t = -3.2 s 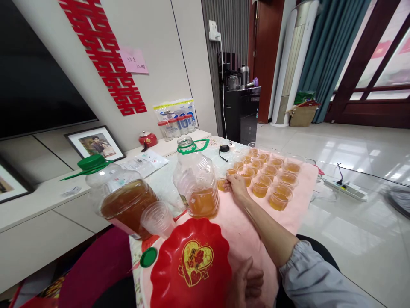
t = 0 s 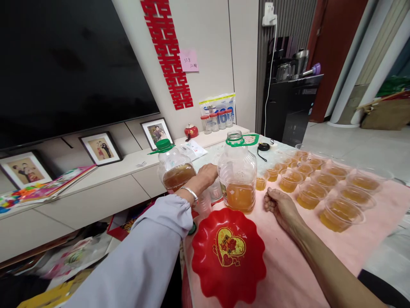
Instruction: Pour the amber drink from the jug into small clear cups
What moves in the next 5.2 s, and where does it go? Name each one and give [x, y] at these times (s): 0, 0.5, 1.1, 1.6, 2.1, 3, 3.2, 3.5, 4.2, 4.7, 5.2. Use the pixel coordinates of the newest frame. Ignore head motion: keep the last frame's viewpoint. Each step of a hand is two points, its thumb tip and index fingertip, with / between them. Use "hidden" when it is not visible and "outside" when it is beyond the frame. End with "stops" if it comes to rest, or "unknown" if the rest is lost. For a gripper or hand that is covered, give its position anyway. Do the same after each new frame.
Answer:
small clear plastic cup: [215, 188] [214, 187] [215, 186] [215, 188] [214, 185] [209, 208] [214, 218] [220, 232] [216, 231] stops
left hand: [221, 179]/[217, 174] [219, 174]/[215, 169] [220, 174]/[215, 169] [221, 178]/[216, 173] [219, 173]/[215, 168] [203, 191]/[213, 194] unknown
right hand: [267, 186]/[262, 187] [266, 186]/[262, 189] [265, 188]/[261, 189] [265, 188]/[261, 189] [263, 189]/[261, 192] [263, 188]/[261, 191] [264, 189]/[260, 190] [263, 189]/[261, 191] [261, 190]/[259, 190] [257, 194]/[256, 191] [253, 200]/[255, 182]

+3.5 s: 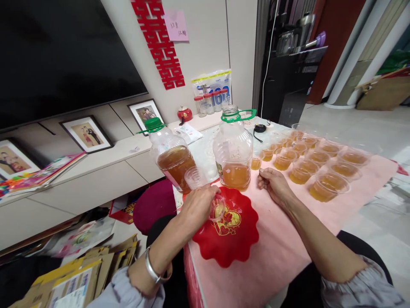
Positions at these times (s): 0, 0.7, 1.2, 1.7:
left hand: [211, 200]/[218, 199] [232, 171]/[204, 138] [243, 135]/[232, 122] [254, 137]/[244, 120]
right hand: [258, 168]/[255, 170] [256, 169]/[254, 169] [252, 172]/[251, 170] [248, 178]/[251, 161]

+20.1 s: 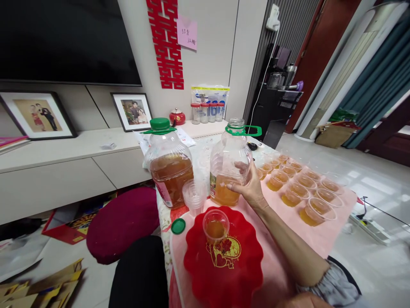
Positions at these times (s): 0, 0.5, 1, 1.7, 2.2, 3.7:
small clear plastic cup: [216, 227] [216, 227] [216, 227] [214, 225] [226, 228] [267, 190]
right hand: [233, 175]/[239, 157] [239, 183]/[250, 162] [251, 193]/[247, 191] [221, 218]/[225, 219] [230, 214]/[230, 220] [276, 184]/[270, 186]

